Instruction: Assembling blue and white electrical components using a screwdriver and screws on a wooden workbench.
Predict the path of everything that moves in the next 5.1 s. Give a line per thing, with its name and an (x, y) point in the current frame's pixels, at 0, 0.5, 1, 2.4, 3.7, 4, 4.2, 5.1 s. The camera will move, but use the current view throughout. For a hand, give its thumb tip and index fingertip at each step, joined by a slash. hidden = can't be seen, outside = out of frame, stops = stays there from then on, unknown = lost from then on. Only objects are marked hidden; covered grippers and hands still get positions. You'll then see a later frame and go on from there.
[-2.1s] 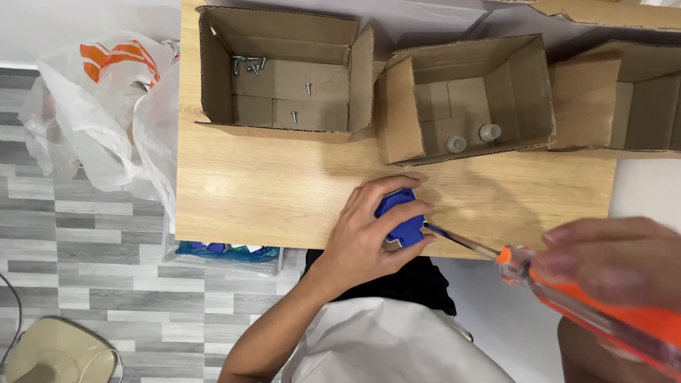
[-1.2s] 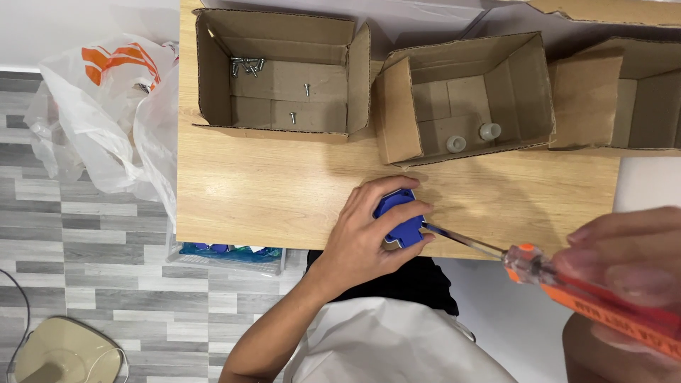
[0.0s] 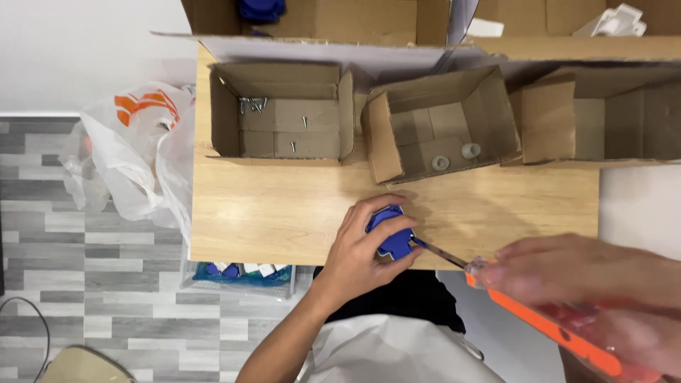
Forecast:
orange-handled screwdriver: (509, 287) (505, 285) (509, 314) (512, 294) (507, 292) (505, 301) (495, 293) (509, 313)
small silver screw: (412, 238) (421, 248) (445, 285) (452, 271) stops
right hand: (567, 325)/(511, 281) (524, 329)/(556, 295) (481, 339)/(524, 337) (551, 328)/(553, 295) (543, 342)/(534, 287) (500, 330)/(542, 310) (487, 330)/(502, 310) (564, 332)/(531, 305)

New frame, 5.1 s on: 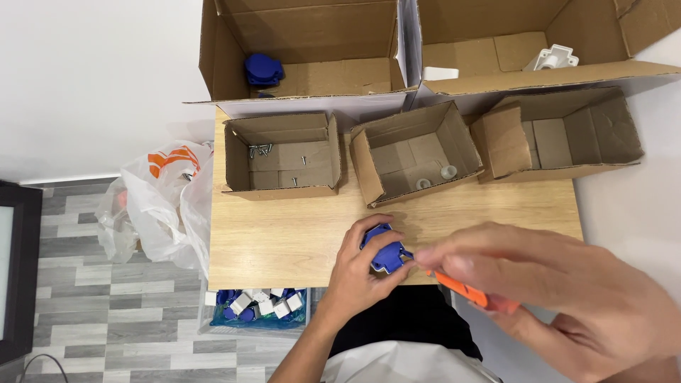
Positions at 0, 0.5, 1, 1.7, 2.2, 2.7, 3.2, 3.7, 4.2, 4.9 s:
orange-handled screwdriver: (449, 279) (434, 269) (433, 270) (445, 269) (506, 189) (348, 158) (426, 182) (457, 251) (458, 257) (461, 262)
small silver screw: (303, 160) (303, 160) (303, 160) (303, 160) (303, 160) (303, 160) (314, 167) (334, 246) (335, 257) (335, 268)
left hand: (413, 262)/(401, 236) (415, 263)/(401, 237) (414, 263)/(401, 236) (414, 258)/(398, 233) (409, 253)/(397, 233) (408, 257)/(396, 235) (383, 284)/(359, 243) (326, 263)/(319, 238) (337, 259)/(330, 248) (337, 273)/(329, 264)
right hand: (501, 295)/(454, 263) (429, 293)/(440, 268) (447, 293)/(451, 273) (434, 280)/(472, 248) (524, 173)/(497, 187) (359, 179)/(384, 155) (457, 197)/(524, 179) (503, 258)/(549, 243) (499, 261)/(548, 245) (503, 273)/(552, 261)

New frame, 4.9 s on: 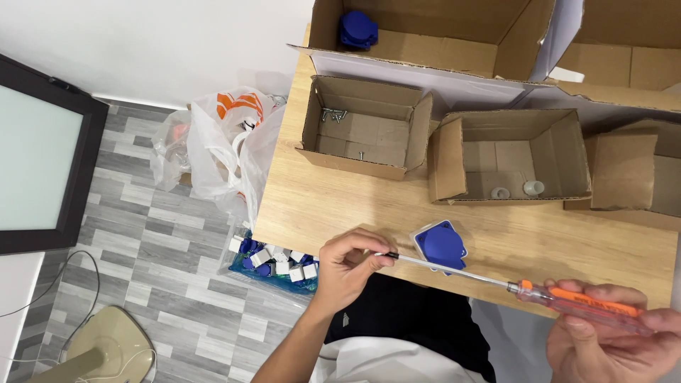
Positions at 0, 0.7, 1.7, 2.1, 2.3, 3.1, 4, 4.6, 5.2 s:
orange-handled screwdriver: (524, 288) (496, 308) (604, 360) (591, 346) (585, 339) (574, 336) (571, 339) (548, 331) (568, 319)
blue and white electrical socket: (441, 247) (441, 247) (448, 252) (449, 258) (452, 259) (458, 259) stops
small silver screw: (379, 254) (363, 249) (443, 284) (458, 279) (465, 278) (477, 276) (476, 276) (471, 276) (477, 276)
left hand: (393, 263)/(387, 251) (369, 255)/(373, 247) (450, 276)/(455, 242) (464, 288)/(453, 248) (468, 288)/(463, 246) (479, 285)/(482, 248) stops
right hand: (573, 314)/(645, 319) (531, 337)/(576, 348) outside outside/(667, 352) outside/(651, 346) (638, 376)/(591, 338) outside/(572, 334) (587, 371)/(544, 315) (634, 338)/(549, 297)

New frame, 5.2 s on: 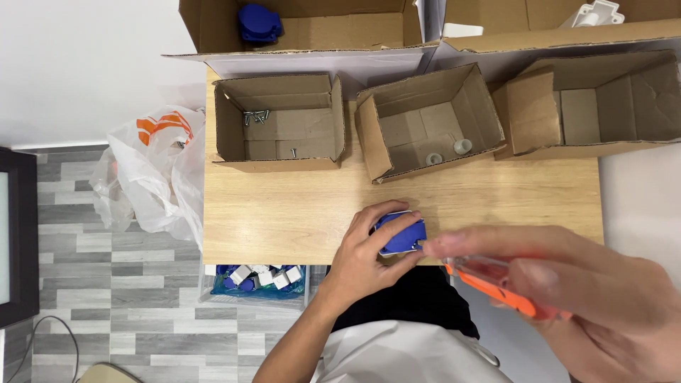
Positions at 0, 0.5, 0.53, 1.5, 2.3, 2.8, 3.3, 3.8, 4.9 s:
orange-handled screwdriver: (477, 272) (474, 281) (472, 280) (486, 291) (479, 289) (487, 319) (471, 299) (474, 280) (465, 280)
right hand: (529, 277)/(460, 254) (506, 318)/(478, 269) (504, 310)/(475, 263) (547, 323)/(501, 281) (491, 339)/(498, 287) (491, 324)/(490, 292) (492, 334)/(481, 293) (444, 312)/(477, 290) (469, 311)/(475, 277)

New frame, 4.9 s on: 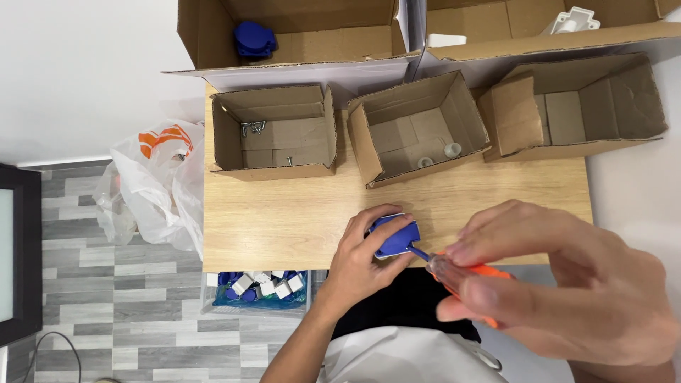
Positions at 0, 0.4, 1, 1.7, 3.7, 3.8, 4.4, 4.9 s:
orange-handled screwdriver: (449, 273) (443, 290) (457, 299) (459, 285) (468, 199) (462, 200) (465, 183) (494, 242)
blue and white electrical socket: (394, 236) (393, 236) (393, 236) (392, 237) (372, 221) (371, 220) (365, 218) (364, 224)
small silver screw: (289, 161) (289, 161) (289, 161) (289, 161) (289, 161) (289, 161) (309, 150) (344, 232)
left hand: (418, 251)/(410, 219) (414, 251)/(408, 218) (415, 252)/(409, 218) (413, 251)/(407, 218) (363, 217)/(371, 188) (361, 213)/(372, 187) (363, 230)/(358, 184) (333, 251)/(318, 210)
right hand: (454, 303)/(458, 269) (472, 312)/(441, 284) (474, 329)/(418, 284) (457, 305)/(441, 278) (529, 190)/(498, 189) (536, 198)/(506, 187) (532, 172)/(500, 163) (559, 251)/(568, 236)

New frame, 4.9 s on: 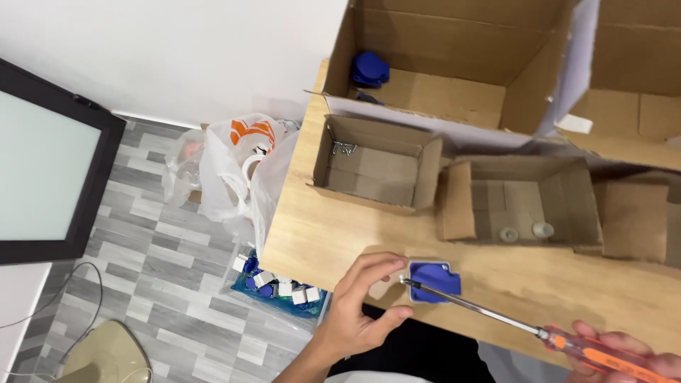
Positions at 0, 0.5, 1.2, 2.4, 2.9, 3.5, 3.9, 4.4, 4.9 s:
orange-handled screwdriver: (555, 339) (546, 376) (553, 380) outside (303, 367) (372, 327) (391, 343) (438, 356) (442, 358)
small silver screw: (403, 280) (402, 334) (399, 336) hidden hidden hidden hidden hidden (420, 301)
left hand: (410, 310)/(402, 262) (417, 344)/(415, 329) (401, 339)/(398, 335) outside/(450, 350) outside/(296, 377) (417, 341)/(415, 316) (420, 357)/(451, 315) outside/(428, 353) (418, 345)/(419, 337)
right hand: (635, 378)/(649, 365) outside outside outside/(458, 380) (427, 323)/(450, 280) (434, 303)/(441, 267) (440, 301)/(439, 268) (435, 306)/(440, 267) (438, 308)/(444, 268)

